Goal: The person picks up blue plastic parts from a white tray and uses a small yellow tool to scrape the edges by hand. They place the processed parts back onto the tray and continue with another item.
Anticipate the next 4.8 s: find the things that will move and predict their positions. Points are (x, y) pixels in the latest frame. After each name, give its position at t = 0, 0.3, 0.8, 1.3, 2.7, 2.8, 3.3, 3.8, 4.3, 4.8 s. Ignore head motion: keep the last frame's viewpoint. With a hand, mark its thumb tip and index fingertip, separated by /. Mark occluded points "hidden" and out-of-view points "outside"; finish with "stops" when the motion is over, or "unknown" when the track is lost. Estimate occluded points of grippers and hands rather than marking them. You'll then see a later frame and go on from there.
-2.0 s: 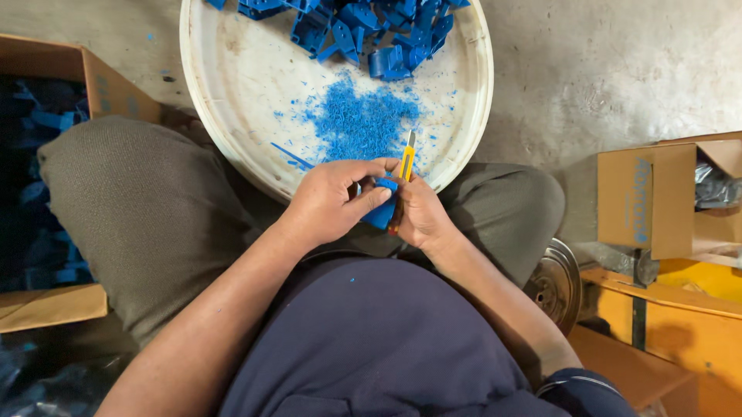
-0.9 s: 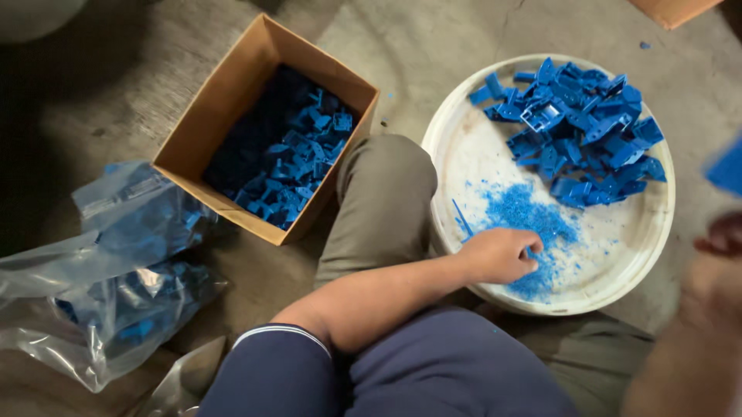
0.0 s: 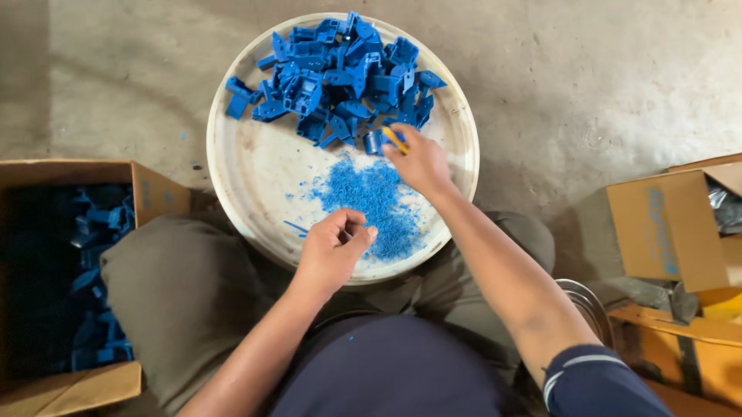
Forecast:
yellow utility knife: (397, 141) (389, 154) (378, 209) (377, 187) (371, 204) (370, 206) (369, 213) (368, 223) (372, 218) (369, 192)
blue plastic part: (376, 141) (371, 159) (350, 184) (354, 188) (347, 212) (347, 212) (348, 216) (346, 213) (345, 206) (346, 193)
left hand: (376, 233)/(369, 228) (354, 188)/(346, 188) (342, 172)/(350, 164) (345, 183)/(351, 176) (336, 181)/(337, 178) (336, 182)/(337, 180) (339, 184)/(338, 183) (339, 182)/(337, 182) (334, 182)/(332, 181) (329, 174)/(336, 193)
right hand: (387, 151)/(395, 131) (385, 160)/(392, 145) (375, 208)/(378, 191) (379, 194)/(369, 176) (345, 245)/(366, 206) (345, 247)/(365, 208) (343, 248)/(373, 218) (342, 244)/(376, 230) (350, 228)/(374, 222) (341, 223)/(364, 194)

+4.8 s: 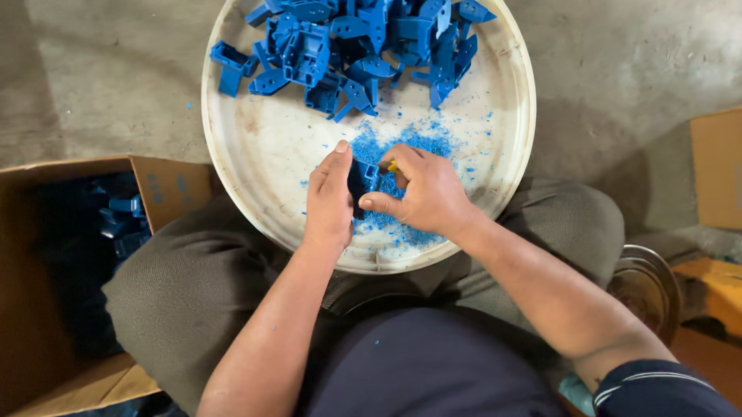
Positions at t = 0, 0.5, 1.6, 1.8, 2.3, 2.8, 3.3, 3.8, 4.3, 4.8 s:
yellow utility knife: (394, 168) (391, 174) (417, 170) (412, 170) (393, 163) (389, 170) stops
blue plastic part: (364, 181) (365, 182) (400, 164) (398, 165) (361, 167) (365, 170) (367, 172) (361, 168) (365, 163) (364, 160)
left hand: (343, 148)/(353, 171) (342, 153)/(353, 169) (400, 145)/(402, 174) (379, 130)/(380, 145) (343, 142)/(347, 165) (345, 148)/(351, 164) (344, 148)/(348, 169) (342, 140)/(343, 163) (353, 168)/(350, 167) (355, 173)/(351, 170)
right hand: (361, 211)/(387, 168) (358, 212)/(391, 177) (393, 192)/(422, 181) (375, 177)/(405, 173) (366, 197)/(394, 165) (364, 193)/(390, 171) (364, 194)/(387, 175) (362, 188)/(387, 178) (361, 194)/(387, 172) (361, 193)/(398, 185)

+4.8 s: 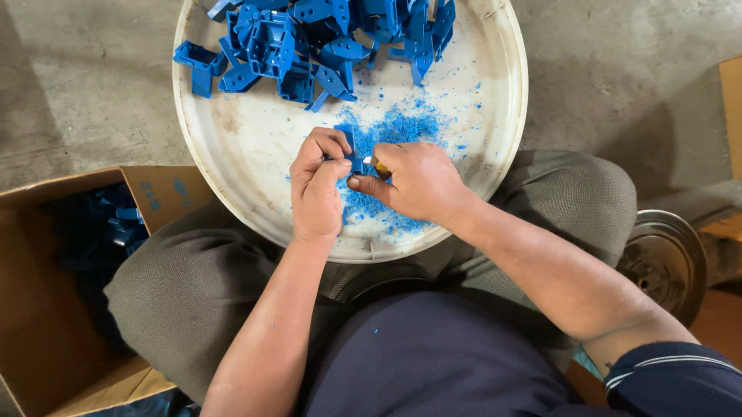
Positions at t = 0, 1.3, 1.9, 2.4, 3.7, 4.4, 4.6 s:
blue plastic part: (351, 154) (352, 179) (356, 179) (356, 175) (355, 170) stops
left hand: (343, 168)/(338, 165) (340, 140)/(344, 157) (344, 139)/(347, 157) (346, 138)/(347, 157) (342, 133)/(345, 154) (339, 131)/(343, 154) (336, 128)/(341, 152)
right hand: (351, 188)/(390, 176) (351, 227)/(376, 163) (350, 221)/(378, 164) (349, 214)/(382, 169) (348, 206)/(376, 168) (347, 215)/(380, 174) (346, 214)/(381, 181)

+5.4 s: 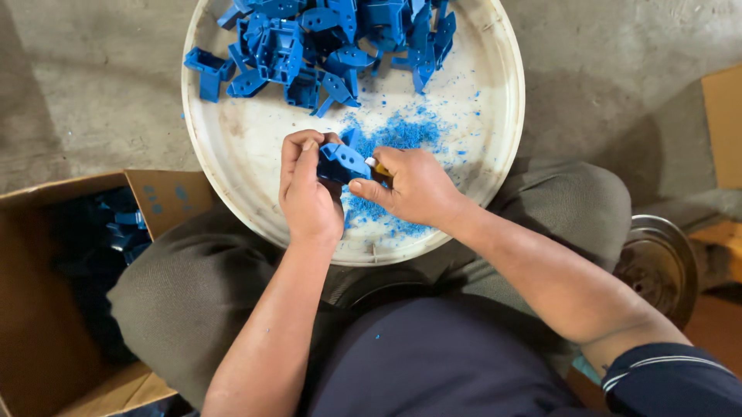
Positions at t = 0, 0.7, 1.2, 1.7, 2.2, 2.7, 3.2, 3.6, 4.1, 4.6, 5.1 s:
blue plastic part: (343, 162) (343, 159) (351, 180) (360, 187) (348, 173) (352, 174) (352, 173) (354, 171) (355, 175) (358, 177) (357, 166)
left hand: (311, 145)/(317, 139) (313, 148)/(319, 141) (332, 142)/(340, 155) (352, 145)/(349, 163) (328, 130)/(332, 155) (328, 130)/(336, 151) (331, 130)/(339, 152) (335, 129)/(341, 153) (336, 129)/(342, 156) (349, 132)/(348, 159) (339, 137)/(345, 141)
right hand: (350, 190)/(381, 175) (352, 186)/(386, 187) (385, 150)/(390, 153) (375, 155)/(386, 153) (367, 196)/(379, 181) (352, 202)/(376, 173) (353, 200)/(375, 173) (352, 200)/(375, 173) (350, 214)/(379, 172) (353, 216)/(391, 191) (369, 175)/(385, 164)

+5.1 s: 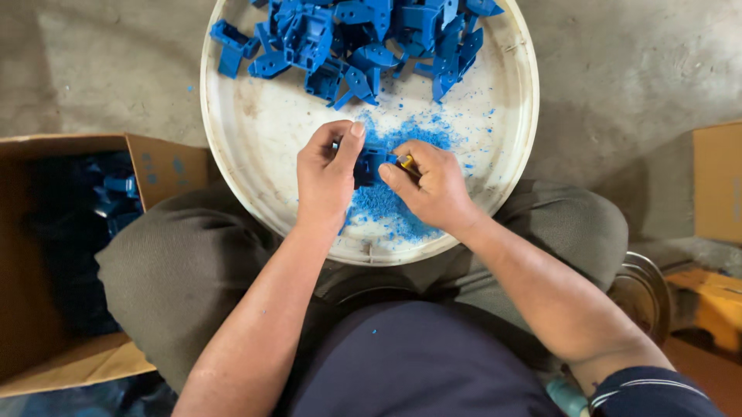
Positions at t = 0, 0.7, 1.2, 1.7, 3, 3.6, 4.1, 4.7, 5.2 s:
yellow utility knife: (407, 162) (387, 173) (387, 174) (387, 181) (386, 192) (387, 197) (386, 192) (406, 163) (398, 163)
blue plastic part: (371, 162) (368, 186) (368, 187) (367, 186) (367, 182) (366, 181) (366, 180) (368, 177) (373, 177)
left hand: (357, 131)/(362, 136) (369, 146)/(364, 147) (367, 149)/(361, 146) (367, 149)/(360, 145) (368, 145)/(362, 146) (366, 144)/(358, 145) (365, 144)/(357, 143) (355, 138)/(364, 160) (356, 136)/(358, 163)
right hand: (382, 172)/(398, 164) (357, 221)/(387, 177) (355, 220)/(390, 180) (354, 217)/(392, 187) (353, 210)/(390, 193) (353, 211)/(390, 199) (353, 212)/(391, 196) (380, 166)/(398, 172) (365, 207)/(397, 166)

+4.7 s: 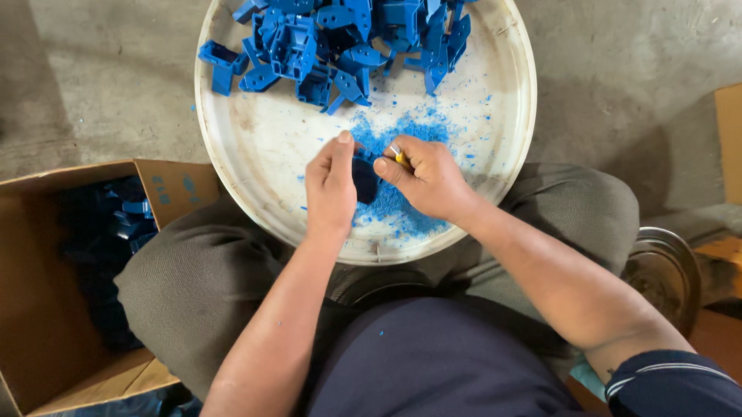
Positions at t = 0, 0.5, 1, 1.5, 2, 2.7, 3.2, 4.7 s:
yellow utility knife: (401, 159) (392, 161) (388, 164) (386, 176) (392, 165) (393, 166) (390, 174) (376, 168)
blue plastic part: (364, 177) (369, 177) (366, 180) (367, 177) (351, 167) (358, 155) (362, 155) (363, 181)
left hand: (347, 140)/(359, 161) (347, 138)/(353, 164) (347, 140)/(351, 165) (348, 138)/(355, 168) (342, 147)/(345, 152) (359, 167)/(352, 160) (359, 156)/(353, 155) (346, 131)/(358, 160)
right hand: (374, 165)/(395, 169) (362, 209)/(393, 163) (361, 223)/(391, 166) (358, 213)/(395, 183) (363, 189)/(396, 176) (362, 187)/(398, 173) (364, 187)/(401, 183) (374, 177)/(377, 173)

